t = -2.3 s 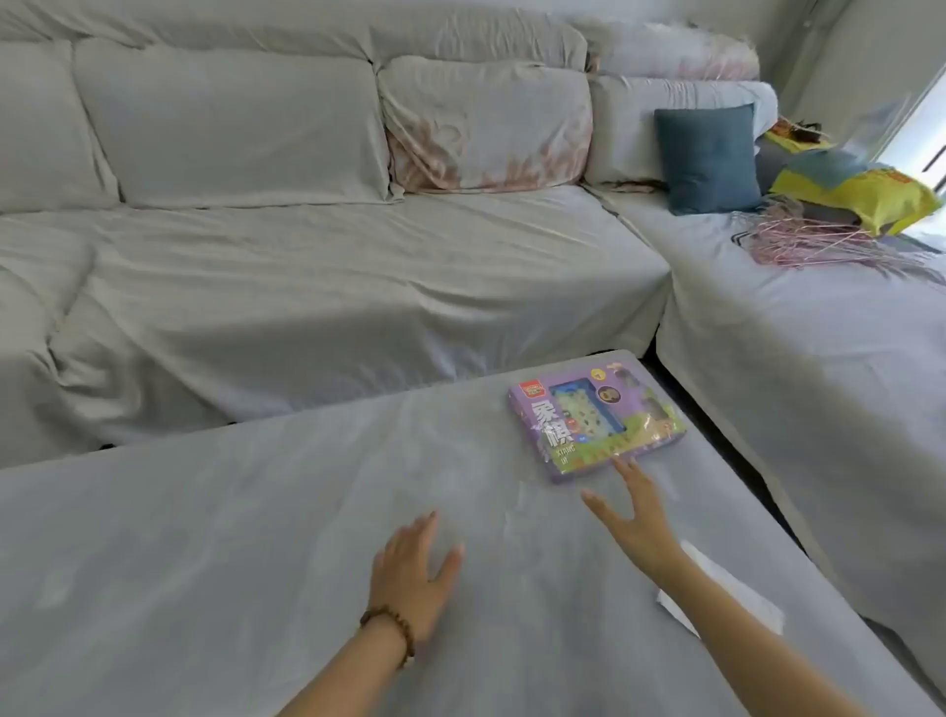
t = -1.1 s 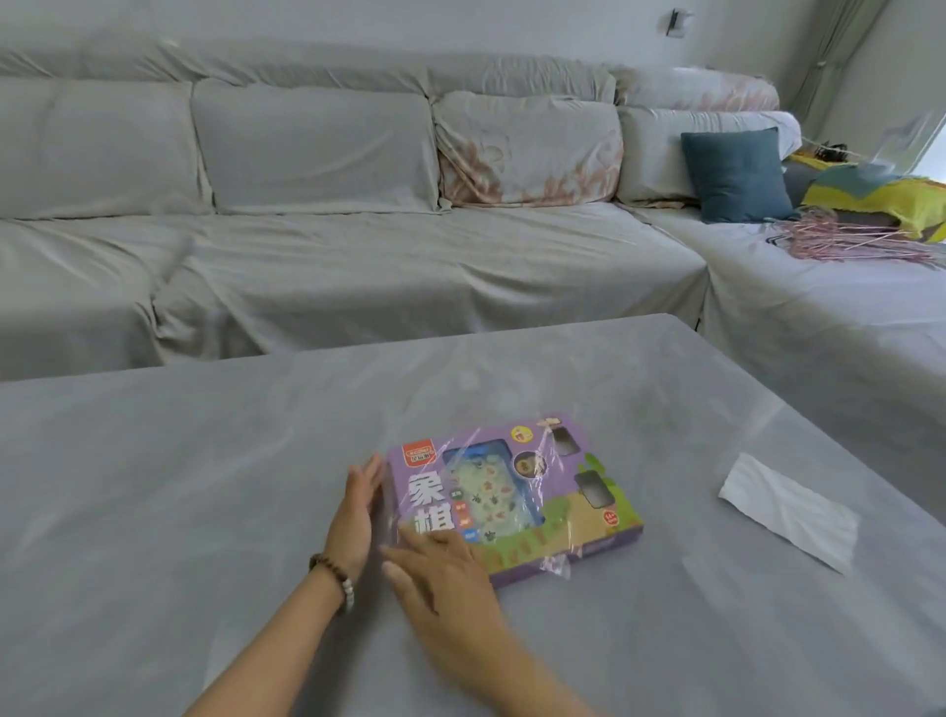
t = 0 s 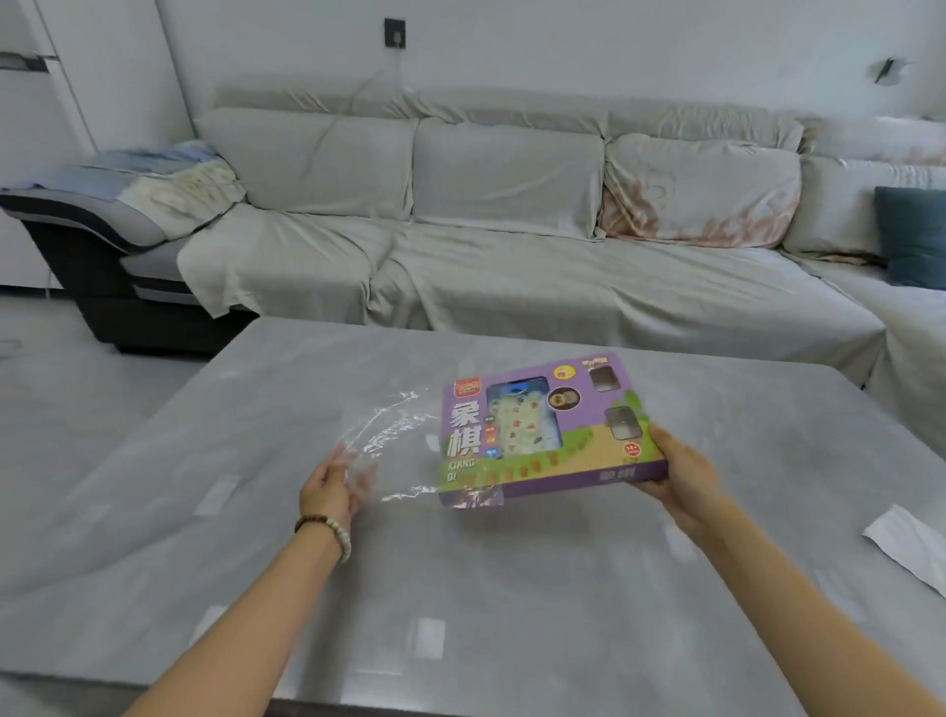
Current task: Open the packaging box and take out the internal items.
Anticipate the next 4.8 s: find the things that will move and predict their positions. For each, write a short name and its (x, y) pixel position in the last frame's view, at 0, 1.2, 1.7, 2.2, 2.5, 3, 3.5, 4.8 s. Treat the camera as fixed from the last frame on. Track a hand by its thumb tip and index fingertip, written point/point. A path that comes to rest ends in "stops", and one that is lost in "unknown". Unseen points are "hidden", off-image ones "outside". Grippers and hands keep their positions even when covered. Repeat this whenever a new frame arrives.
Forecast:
purple xiangqi packaging box: (550, 429) (369, 441) (516, 445) (692, 474) (702, 478) (587, 494) (536, 512) (516, 498)
clear plastic wrapper: (418, 446) (501, 446) (668, 450) (851, 517) (860, 516) stops
blue chess case with clear lid: (522, 418) (351, 427) (496, 431) (660, 457) (668, 463) (556, 479) (513, 497) (516, 491)
left hand: (353, 461)/(349, 447) (296, 441)/(307, 450) (451, 434)/(451, 443) (625, 451)/(618, 462) (631, 456)/(623, 467) (510, 484)/(511, 491) (454, 490)/(434, 477) (427, 478)/(412, 468)
right hand: (647, 424)/(628, 433) (531, 432)/(557, 431) (732, 428)/(741, 431) (941, 540)/outside (835, 488)/(820, 493) (677, 489)/(667, 500) (622, 489)/(625, 502) (653, 470)/(626, 491)

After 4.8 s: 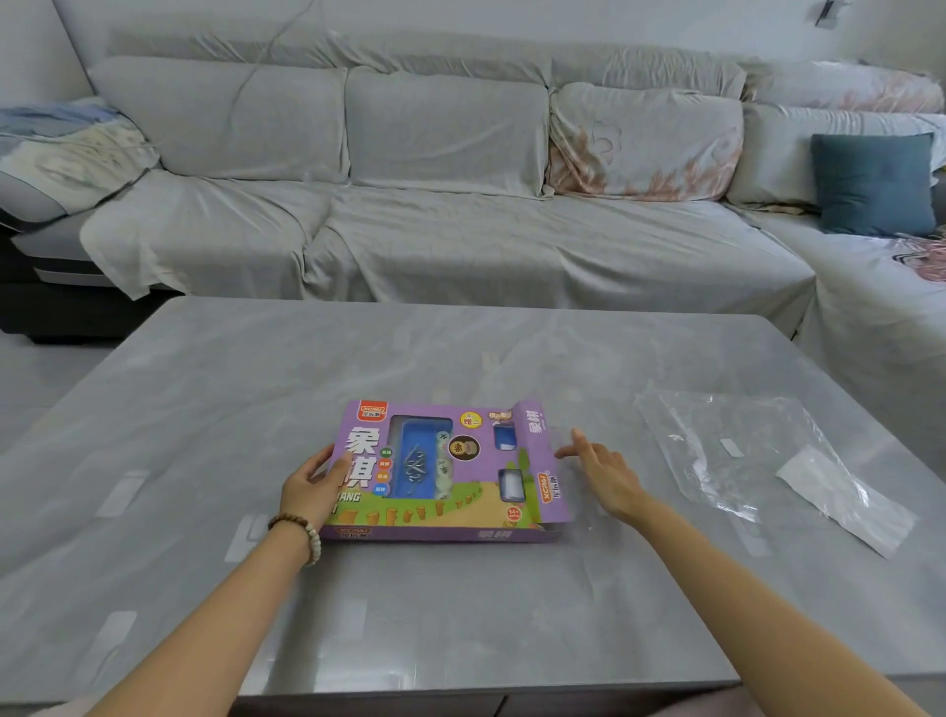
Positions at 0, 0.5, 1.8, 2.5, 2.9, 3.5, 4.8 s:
purple xiangqi packaging box: (443, 470) (416, 467) (573, 322) (665, 344) stops
blue chess case with clear lid: (451, 461) (512, 469) (592, 479) (592, 479) (592, 479) (522, 512) (494, 502)
clear plastic insert tray: hidden (558, 471) (610, 491) stops
bunch of metal puzzle rings: (415, 466) hidden (550, 475) (550, 475) (550, 475) hidden (425, 520)
white paper chessboard with red lines: hidden hidden (641, 486) (641, 486) (641, 486) (573, 515) (546, 520)
left hand: (349, 458)/(336, 448) (411, 459)/(381, 425) (512, 329)/(475, 310) (612, 351)/(589, 345) (618, 364)/(592, 352) (539, 483)/(522, 427) (448, 476)/(433, 447)
right hand: (577, 432)/(555, 453) (535, 467)/(532, 443) (644, 340)/(642, 343) (717, 364)/(746, 353) (706, 387)/(700, 369) (588, 480)/(577, 451) (481, 451)/(491, 434)

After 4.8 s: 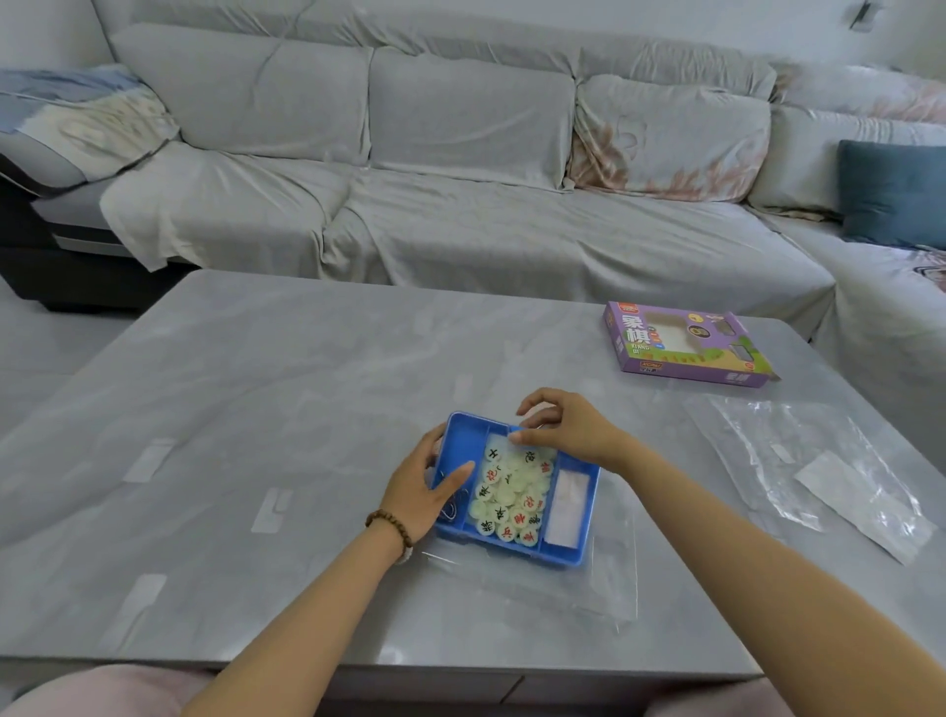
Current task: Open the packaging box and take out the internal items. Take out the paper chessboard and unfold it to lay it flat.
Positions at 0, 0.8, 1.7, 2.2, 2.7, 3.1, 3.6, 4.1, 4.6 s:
blue chess case with clear lid: (514, 489) (469, 448) (540, 373) (578, 349) (591, 358) (601, 389) (489, 485) (475, 500) (477, 501)
clear plastic insert tray: (532, 547) (517, 571) (614, 407) (697, 331) (677, 333) (687, 330) stops
bunch of metal puzzle rings: (448, 503) (422, 482) (515, 407) (555, 379) (567, 384) (556, 409) (439, 440) (444, 447) (450, 449)
white paper chessboard with red lines: (568, 509) (525, 449) (594, 355) (626, 332) (640, 343) (657, 383) (512, 520) (468, 546) (473, 546)
left hand: (477, 460)/(460, 431) (427, 433)/(429, 444) (512, 364)/(511, 382) (557, 338)/(558, 350) (572, 344)/(573, 356) (573, 367)/(570, 383) (459, 444)/(424, 423) (456, 445)/(425, 411) (467, 473)/(445, 435)
right hand: (510, 437)/(520, 421) (618, 532)/(643, 540) (672, 410)/(708, 412) (760, 330)/(790, 342) (726, 340)/(763, 368) (676, 346)/(670, 347) (543, 474)/(547, 492) (521, 498)/(530, 520) (522, 485)/(532, 511)

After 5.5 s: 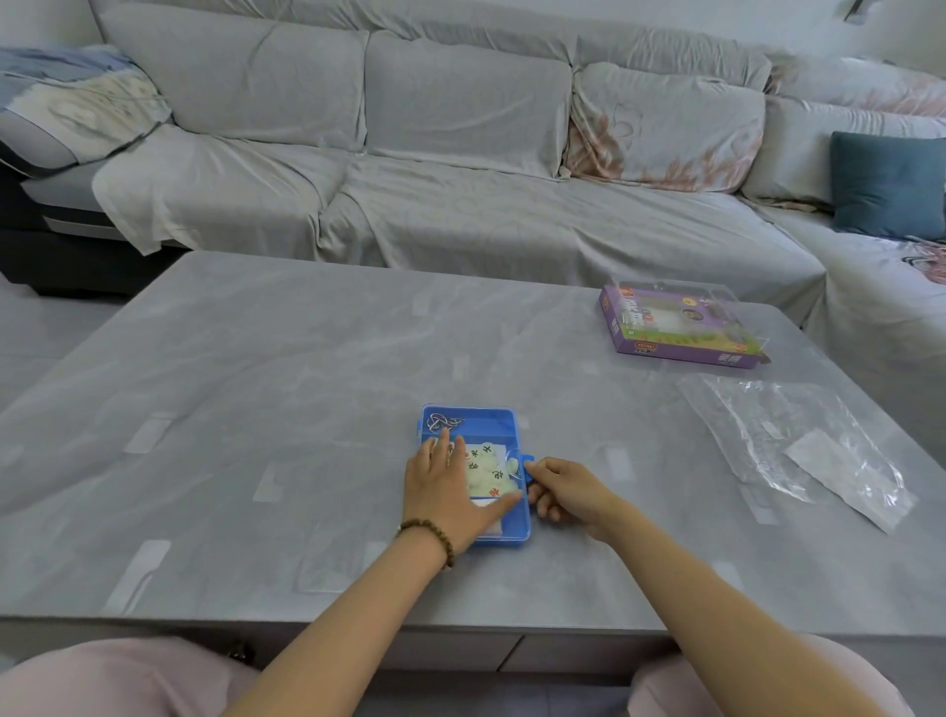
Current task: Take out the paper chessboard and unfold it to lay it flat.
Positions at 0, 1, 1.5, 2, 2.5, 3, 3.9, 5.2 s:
blue chess case with clear lid: (475, 475) (461, 464) stops
bunch of metal puzzle rings: (442, 423) (440, 414) (439, 410) (439, 410) (434, 405) (573, 360) (645, 371) (644, 368)
white paper chessboard with red lines: (489, 522) (450, 504) (458, 498) stops
left hand: (519, 486)/(456, 428) (341, 400)/(339, 373) (399, 430)/(373, 400) (413, 415)/(410, 393) (408, 412)/(408, 392) (503, 357)/(514, 360) (560, 360)/(566, 365) (411, 425)/(413, 404)
right hand: (525, 462)/(529, 484) (525, 453)/(516, 440) (494, 435)/(490, 431) (448, 409)/(450, 404) (436, 404)/(442, 410) (586, 361)/(582, 364) (634, 391)/(639, 366) (438, 418)/(445, 428)

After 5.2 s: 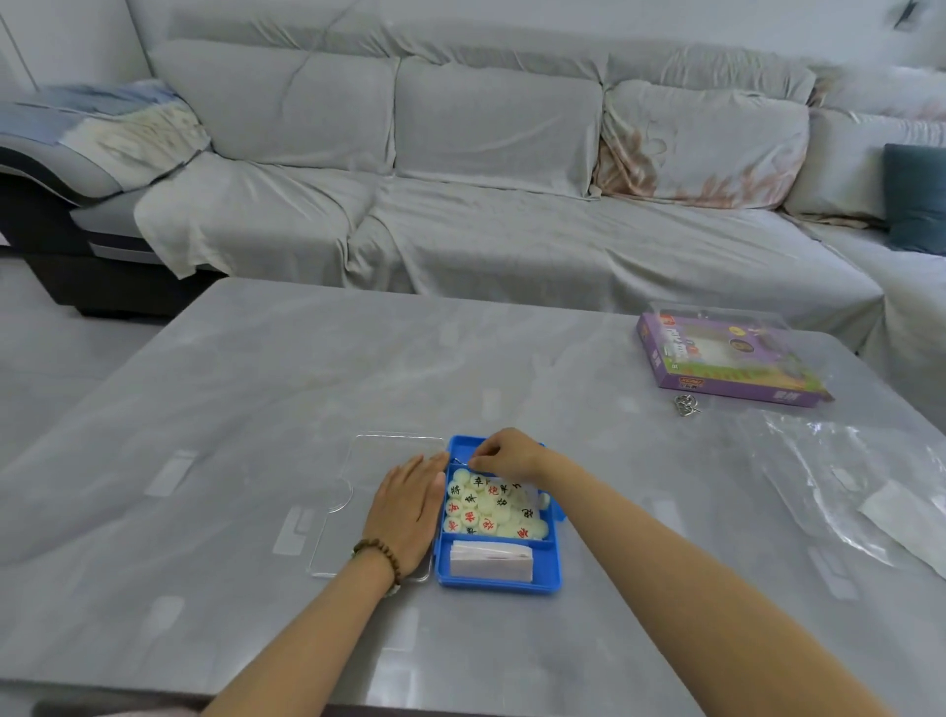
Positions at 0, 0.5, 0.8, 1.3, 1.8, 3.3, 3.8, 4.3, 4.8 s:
blue chess case with clear lid: (500, 512) (500, 512) (500, 512) (500, 512) (500, 512) (471, 484) (338, 433) (325, 432) (325, 432)
small metal loop piece: (463, 463) (547, 425) (712, 421) (702, 414) hidden hidden hidden hidden hidden
white paper chessboard with red lines: (491, 560) (491, 560) (491, 560) (491, 560) (491, 560) (552, 463) (445, 434) (429, 436) (440, 438)
left hand: (440, 472)/(442, 447) (488, 434)/(485, 416) (645, 415)/(635, 404) (697, 413)/(697, 399) (558, 415)/(546, 411) (468, 525)/(454, 466) (325, 458)/(314, 420) (382, 411)/(391, 409) (431, 391)/(426, 406)
right hand: (469, 464)/(475, 473) (556, 426)/(553, 432) (721, 425)/(718, 431) (718, 404)/(703, 423) (617, 449)/(600, 457) (579, 461)/(564, 472) (464, 427)/(458, 435) (442, 380)/(436, 401) (416, 413)/(436, 369)

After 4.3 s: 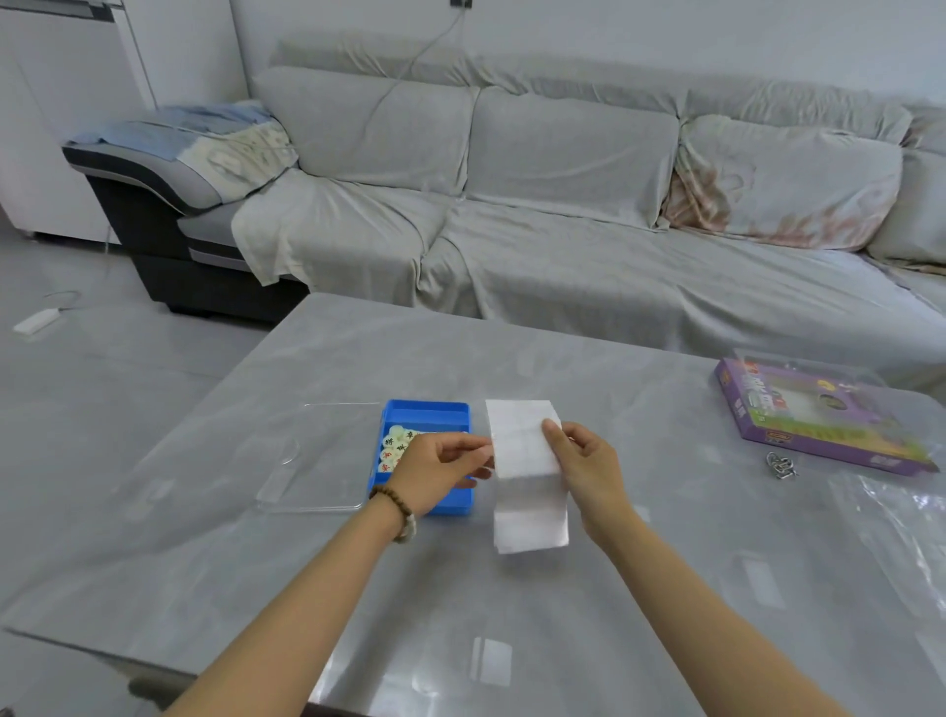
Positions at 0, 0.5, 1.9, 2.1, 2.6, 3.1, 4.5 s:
white paper chessboard with red lines: (528, 473) (553, 483) (601, 485) (588, 483) (635, 536) (648, 513) (585, 533)
left hand: (490, 447)/(494, 444) (551, 438)/(543, 450) (548, 431)/(541, 450) (538, 427)/(536, 457) (632, 475)/(627, 443) (655, 427)/(657, 403) (503, 412)/(494, 408)
right hand: (545, 421)/(536, 440) (547, 462)/(551, 413) (591, 567)/(595, 520) (629, 509)/(624, 524) (692, 457)/(666, 453) (670, 410)/(639, 416) (704, 447)/(701, 449)

